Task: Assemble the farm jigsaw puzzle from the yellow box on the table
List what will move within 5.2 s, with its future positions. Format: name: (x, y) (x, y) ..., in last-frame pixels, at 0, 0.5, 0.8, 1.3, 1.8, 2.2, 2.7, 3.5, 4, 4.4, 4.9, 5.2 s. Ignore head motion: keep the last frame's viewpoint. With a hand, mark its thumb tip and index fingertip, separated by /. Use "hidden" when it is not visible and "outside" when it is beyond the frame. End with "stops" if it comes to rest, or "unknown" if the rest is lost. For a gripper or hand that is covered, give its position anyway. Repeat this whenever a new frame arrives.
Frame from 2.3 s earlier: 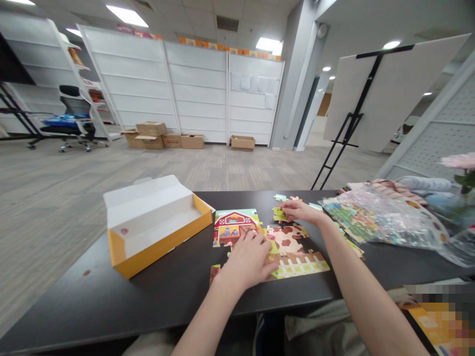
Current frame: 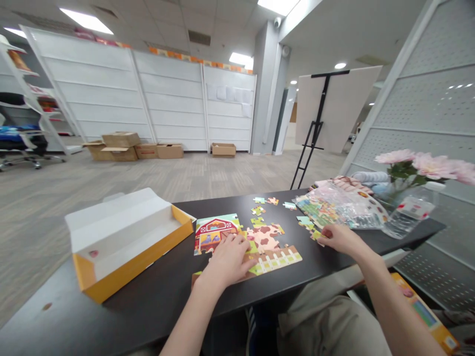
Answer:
green and pale blue puzzle piece: (258, 211) (258, 211) (257, 211) (263, 211) (269, 220) (267, 221) (268, 222) (268, 222) hidden hidden hidden hidden
yellow-green puzzle piece with cream patch: (322, 241) (322, 241) (322, 241) (322, 241) (322, 241) (322, 241) (322, 241) (309, 238) (265, 219) (240, 212) (240, 215) (243, 215)
right hand: (320, 238)/(325, 240) (303, 230)/(303, 229) (256, 208)/(261, 210) (259, 211)/(266, 209) (268, 219)/(270, 216) (268, 222)/(269, 218) (284, 210)/(286, 212) (309, 237)/(312, 236) (268, 223)/(270, 220) (244, 221)/(243, 208) (244, 223)/(244, 211) (246, 223)/(254, 218)

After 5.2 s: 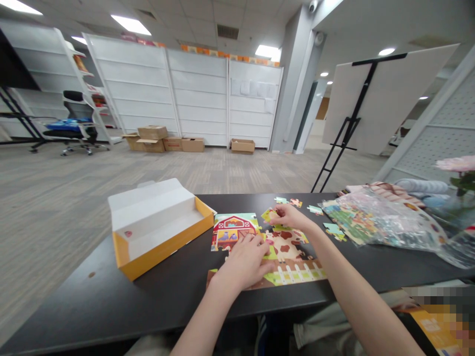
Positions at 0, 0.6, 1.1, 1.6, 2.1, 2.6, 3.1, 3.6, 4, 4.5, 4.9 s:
yellow-green puzzle piece with cream patch: (270, 216) (273, 210) (278, 211) (275, 213) (252, 228) (223, 252) (221, 255) hidden hidden hidden hidden
left hand: (273, 266)/(267, 258) (273, 266)/(267, 259) (273, 266)/(267, 258) (273, 267)/(268, 259) (249, 232)/(247, 221) (220, 254)/(219, 243) (214, 262)/(218, 249) (225, 258)/(224, 258) (260, 257)/(254, 238) (270, 251)/(258, 234) (269, 253)/(259, 234)
right hand: (268, 223)/(276, 219) (272, 214)/(274, 209) (278, 212)/(277, 208) (276, 217)/(276, 211) (257, 232)/(258, 226) (260, 222)/(259, 219) (260, 222)/(260, 219) (264, 217)/(264, 217) (304, 202)/(301, 204) (297, 209)/(299, 205) (299, 209)/(299, 203)

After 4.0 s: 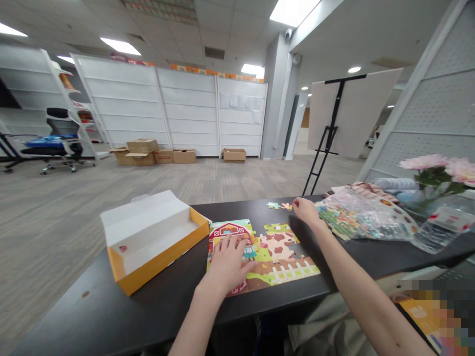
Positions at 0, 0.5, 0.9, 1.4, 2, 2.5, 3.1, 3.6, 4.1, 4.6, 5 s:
pink and brown puzzle piece: (286, 206) (285, 207) (287, 210) (287, 216) (284, 218) (295, 242) (298, 248) stops
teal puzzle piece: (320, 227) (320, 227) (320, 227) (320, 227) (320, 227) (320, 227) (320, 227) (320, 227) (320, 227) (318, 227) (307, 224)
left hand: (255, 260)/(249, 242) (264, 254)/(253, 239) stops
right hand: (293, 205)/(291, 207) (288, 212)/(290, 208) (289, 212)/(289, 206) (288, 215)/(287, 211) (286, 216)/(284, 212) (297, 242)/(294, 238) (296, 246)/(299, 242) (297, 251)/(302, 238) (300, 227)/(306, 225) (319, 234)/(314, 223) (308, 227)/(307, 221)

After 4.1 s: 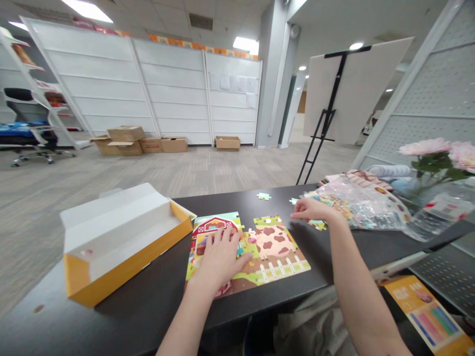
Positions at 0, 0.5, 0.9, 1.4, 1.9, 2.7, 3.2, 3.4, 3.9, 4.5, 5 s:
teal puzzle piece: (315, 222) (311, 219) (299, 216) (290, 216) (290, 216) hidden hidden hidden hidden (288, 215) (283, 206)
green patterned puzzle piece: (321, 226) (321, 226) (321, 226) (321, 226) (308, 226) (241, 217) (242, 222) stops
right hand: (292, 219)/(298, 217) (312, 226)/(306, 215) (300, 219)/(300, 213) (298, 216)/(300, 211) (311, 229)/(311, 222) (251, 219)/(254, 210) (249, 224)/(243, 217) (251, 223)/(244, 215) (258, 213)/(257, 215) (292, 222)/(288, 213) (282, 204)/(287, 201)

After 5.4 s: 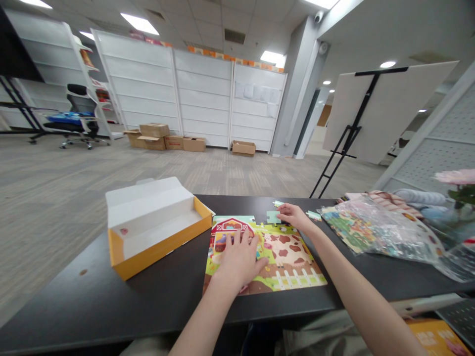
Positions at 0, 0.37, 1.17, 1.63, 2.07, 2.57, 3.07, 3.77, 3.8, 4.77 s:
light blue puzzle piece: (278, 204) (278, 204) (278, 204) (278, 204) (279, 210) (257, 220) stops
light blue corner puzzle piece: (314, 216) (314, 216) (314, 216) (314, 216) (314, 216) (314, 216) (314, 216) (314, 216) (314, 216) (303, 215)
right hand: (275, 216)/(279, 213) (276, 217)/(277, 215) (299, 204)/(295, 203) (282, 213)/(283, 213) (281, 214)/(283, 211) (264, 224)/(261, 223) (268, 224)/(261, 228) (267, 225)/(260, 228) (267, 225)/(260, 228) (305, 219)/(305, 217)

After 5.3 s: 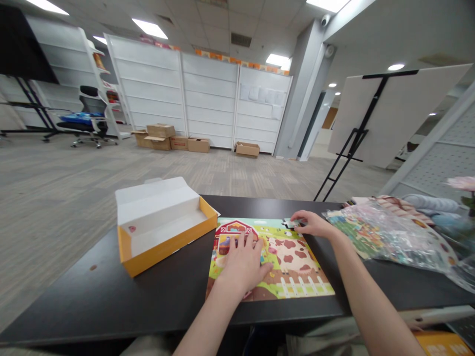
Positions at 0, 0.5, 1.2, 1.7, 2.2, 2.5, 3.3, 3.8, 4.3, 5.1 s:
clear plastic bag with colorful picture sheet: (364, 231) (364, 231) (364, 231) (364, 231) (364, 231) (371, 232) (346, 206) (238, 201) (249, 230) (253, 250)
left hand: (273, 261)/(262, 242) (272, 262)/(263, 241) (273, 261)/(262, 242) (272, 263)/(262, 241) (274, 257)/(266, 237) (277, 254)/(268, 235) (276, 229)/(279, 236) (220, 207)/(223, 203) (227, 227)/(224, 213) (235, 238)/(232, 225)
right hand: (296, 228)/(292, 223) (290, 228)/(288, 226) (296, 222)/(291, 224) (292, 227)/(289, 227) (365, 237)/(366, 235) (380, 240)/(381, 239) (333, 197)/(329, 187) (265, 218)/(261, 217) (275, 230)/(271, 231) (243, 241)/(241, 222)

